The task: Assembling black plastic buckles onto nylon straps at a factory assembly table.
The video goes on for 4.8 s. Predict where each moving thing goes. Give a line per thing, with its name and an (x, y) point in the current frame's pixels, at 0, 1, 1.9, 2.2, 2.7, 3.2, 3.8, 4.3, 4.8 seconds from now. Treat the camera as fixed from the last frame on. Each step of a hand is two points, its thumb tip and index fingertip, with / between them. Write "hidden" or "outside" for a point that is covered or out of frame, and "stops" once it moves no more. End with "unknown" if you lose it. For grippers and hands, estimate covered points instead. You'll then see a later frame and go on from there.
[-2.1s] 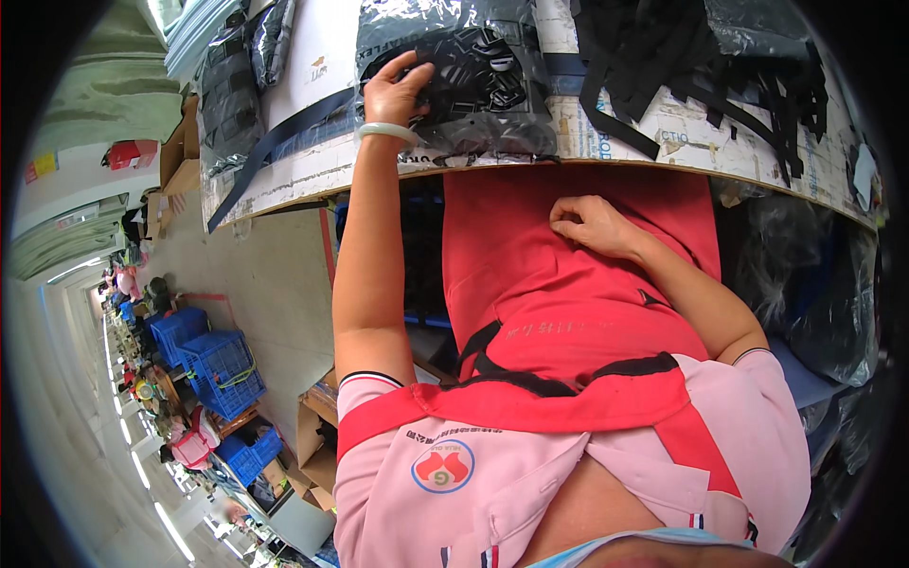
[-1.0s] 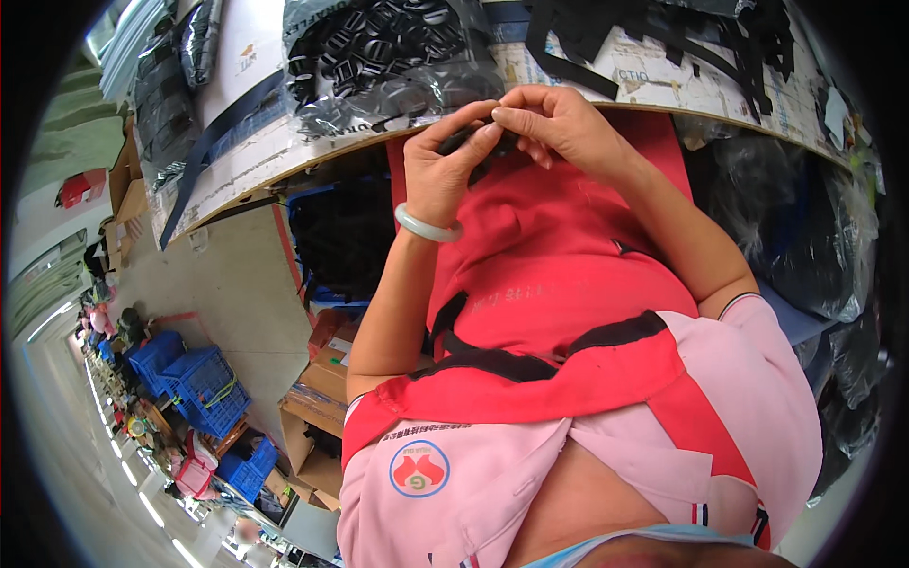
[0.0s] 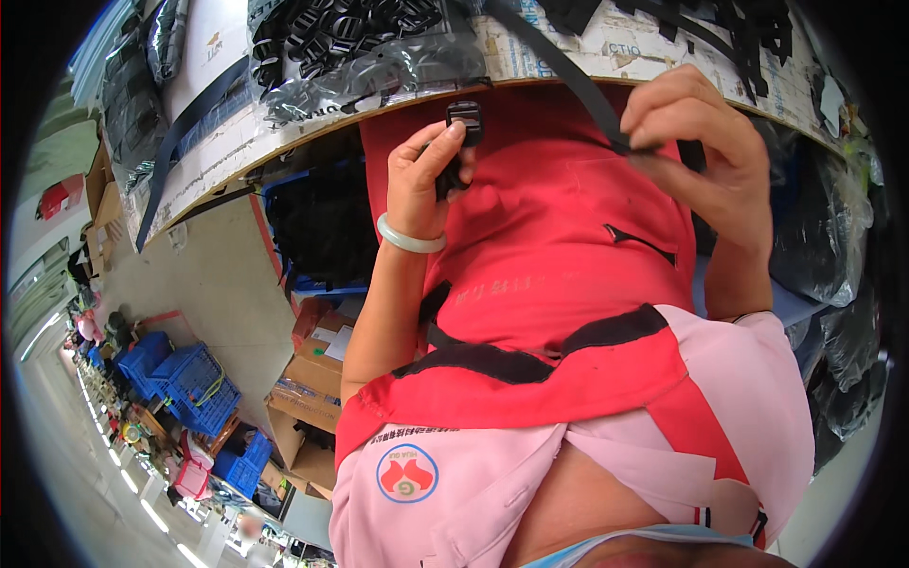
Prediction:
handful of black plastic buckles: (449, 177) (468, 183) hidden hidden hidden (436, 215) (453, 206) (449, 193) (463, 196)
black plastic buckle: (464, 121) (498, 130) (496, 135) (469, 184) (397, 245) hidden hidden hidden hidden
black nylon strap: (571, 74) (541, 179) (513, 152) (474, 209) (388, 224) hidden hidden hidden hidden
black plastic buckle: hidden hidden hidden hidden hidden hidden (479, 166) (451, 141) (472, 146)
left hand: (456, 128)/(470, 136) (479, 134)/(490, 126) (490, 146)/(490, 129) (459, 194)/(462, 180) (382, 254)/(389, 243) (472, 216)/(447, 156) (474, 172)/(477, 148) (440, 144)/(458, 135) (459, 148)/(481, 148)
right hand: (640, 155)/(642, 129) (518, 116)/(504, 121) (519, 126)/(515, 135) (473, 176)/(475, 186) (448, 156)/(458, 162) (439, 212)/(429, 195) (494, 160)/(492, 169) (510, 44)/(522, 7) outside

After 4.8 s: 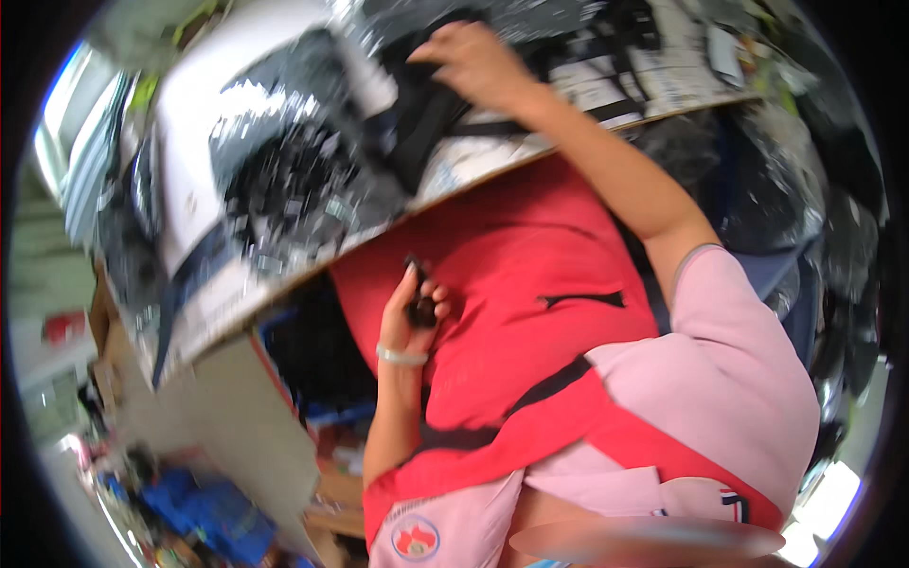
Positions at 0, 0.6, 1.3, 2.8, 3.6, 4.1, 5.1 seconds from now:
handful of black plastic buckles: (420, 311) (403, 308) hidden hidden hidden hidden (396, 327)
black plastic buckle: (415, 267) (400, 263) (422, 248) (423, 242) (431, 254) (446, 274) hidden
black nylon strap: hidden (562, 118) (480, 259) (479, 259) (455, 268) (454, 292) hidden
left hand: (405, 272)/(423, 266) (389, 268)/(405, 272) (427, 265)/(420, 257) (431, 257)/(425, 249) (426, 255)/(428, 250) (438, 277)/(437, 271) (424, 315)/(377, 278)

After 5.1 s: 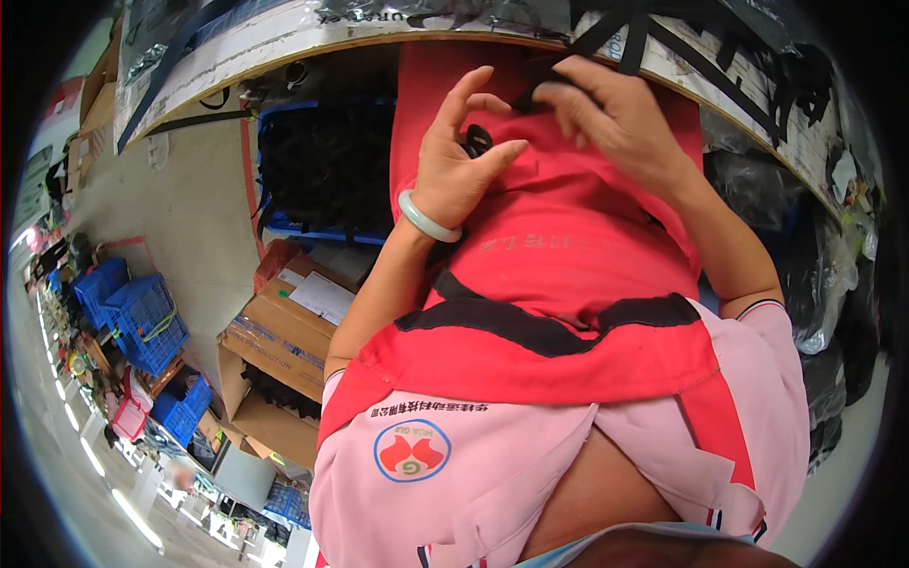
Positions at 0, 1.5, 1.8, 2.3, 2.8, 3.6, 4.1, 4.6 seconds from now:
handful of black plastic buckles: (476, 142) hidden hidden hidden hidden hidden (342, 187) hidden
black nylon strap: (537, 82) (572, 146) (571, 141) (569, 131) (561, 103) (518, 137) hidden hidden
black plastic buckle: hidden (525, 101) (530, 99) (530, 101) (535, 98) (507, 158) hidden hidden
left hand: (516, 148)/(489, 79) (521, 117)/(520, 101) (520, 115)/(521, 98) (521, 119)/(524, 103) (524, 96)/(530, 97) (494, 152)/(499, 154) (332, 175)/(327, 151) (471, 128)/(482, 114)
right hand: (549, 97)/(549, 94) (540, 101)/(535, 120) (546, 87)/(532, 86) (543, 88)/(529, 82) (572, 91)/(559, 86) (534, 111)/(531, 123) (538, 93)/(528, 82) (520, 120)/(516, 130)

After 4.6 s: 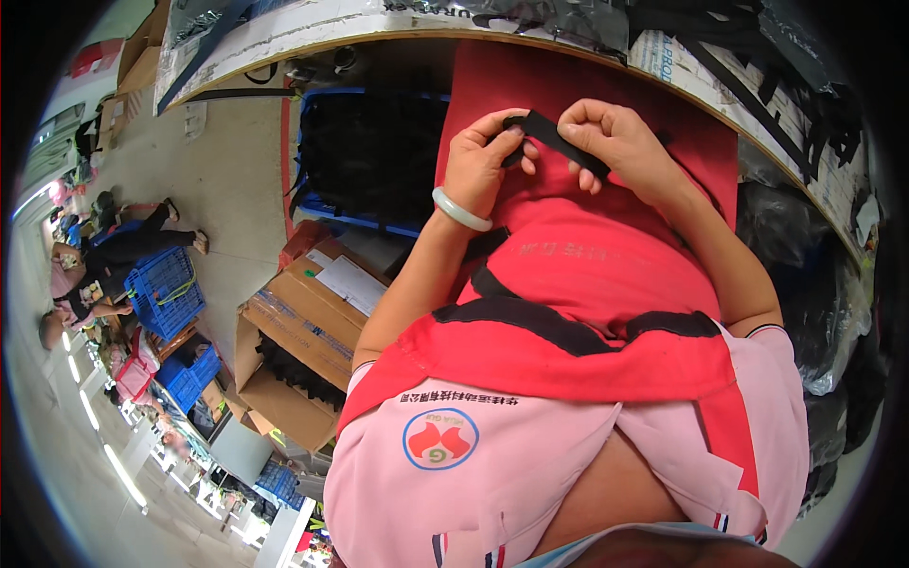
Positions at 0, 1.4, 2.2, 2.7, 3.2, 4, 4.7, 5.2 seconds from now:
black nylon strap: (565, 146) (589, 144) (575, 139) (556, 145) hidden hidden hidden hidden
black plastic buckle: (513, 128) (539, 104) (559, 110) (547, 142) hidden hidden hidden hidden
black nylon strap: hidden hidden hidden (743, 88) (708, 60) (607, 159) (629, 158) (612, 157)
black plastic buckle: hidden hidden hidden hidden (373, 150) (533, 106) (551, 107) (563, 116)
left hand: (518, 130)/(529, 117) (542, 120)/(540, 109) (554, 116)/(556, 106) (536, 143)/(548, 137) (369, 166)/(368, 128) (518, 96)/(536, 102) (551, 119)/(565, 114) (550, 124)/(557, 110)
right hand: (567, 127)/(561, 137) (579, 101)/(567, 111) (585, 140)/(599, 153) (573, 119)/(570, 134) (707, 65)/(715, 59) (584, 133)/(579, 144) (594, 123)/(587, 137) (588, 97)/(571, 106)

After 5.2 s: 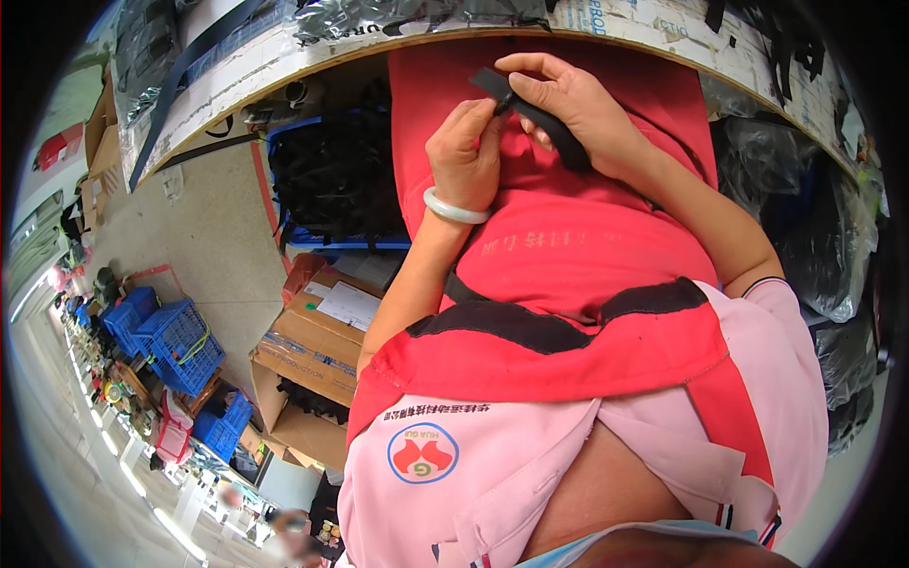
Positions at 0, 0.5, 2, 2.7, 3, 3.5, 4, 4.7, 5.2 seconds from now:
black nylon strap: (557, 133) (510, 82) hidden hidden hidden hidden hidden hidden hidden
black plastic buckle: (503, 102) (492, 86) hidden hidden hidden hidden hidden hidden hidden
handful of black plastic buckles: hidden hidden hidden outside outside outside (386, 57) (467, 133) (495, 140)
black plastic buckle: hidden hidden hidden hidden hidden hidden (455, 80) (511, 95) (525, 77)
left hand: (494, 114)/(497, 98) (487, 91)/(493, 86) outside outside outside outside (348, 19)/(407, 24) (476, 101)/(485, 75) (498, 108)/(521, 90)
right hand: (520, 77)/(509, 90) (535, 83)/(542, 87) (520, 134)/(521, 133) (524, 125)/(521, 123) (523, 123)/(521, 121) (446, 65)/(434, 50) (450, 87)/(438, 75) (507, 100)/(492, 89) (521, 79)/(501, 84)

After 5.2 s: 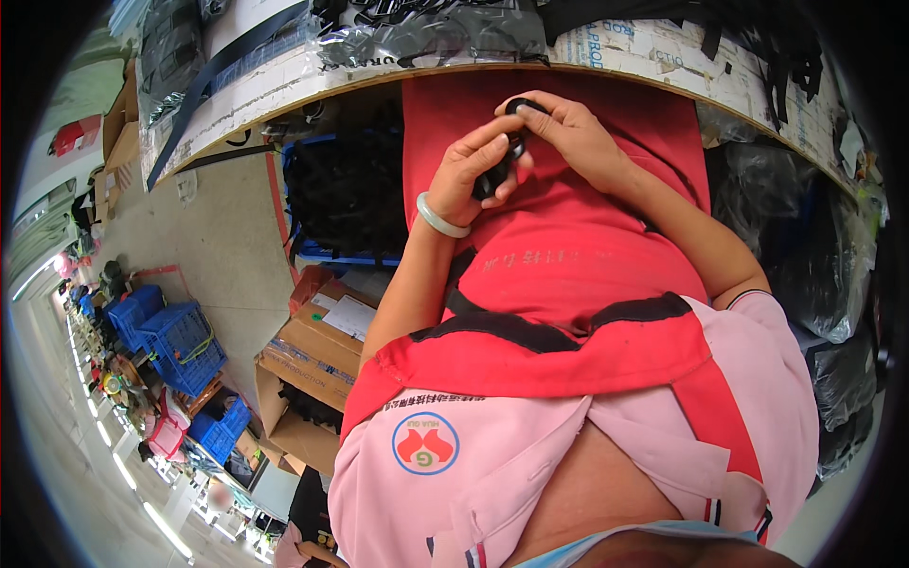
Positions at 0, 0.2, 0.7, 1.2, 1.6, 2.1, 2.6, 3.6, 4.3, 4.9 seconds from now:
handful of black plastic buckles: (496, 168) (490, 169) (520, 169) (510, 161) (510, 144) (499, 128) (495, 127) (520, 144) (516, 152) (516, 157)
black plastic buckle: (525, 108) (530, 112) (537, 136) (537, 126) (522, 93) (525, 94) (521, 90) (557, 124) (532, 115) (538, 124)
black nylon strap: hidden hidden hidden (587, 57) (582, 72) (594, 145) (602, 154) (589, 151) (554, 146) (549, 158)
left hand: (499, 138)/(522, 120) (489, 128)/(512, 109) (541, 146)/(548, 146) (524, 123)/(540, 137) (521, 103)/(530, 105) (532, 112)/(531, 93) (525, 106)/(523, 85) (540, 135)/(546, 116) (526, 115)/(529, 112) (529, 122)/(531, 117)
right hand: (522, 111)/(504, 114) (524, 115)/(508, 109) (552, 137)/(535, 115) (604, 71)/(597, 55) (605, 96)/(598, 70) (564, 94)/(556, 110) (564, 86)/(554, 96) (578, 108)/(558, 116) (560, 151)/(584, 167) (551, 142)/(572, 161)

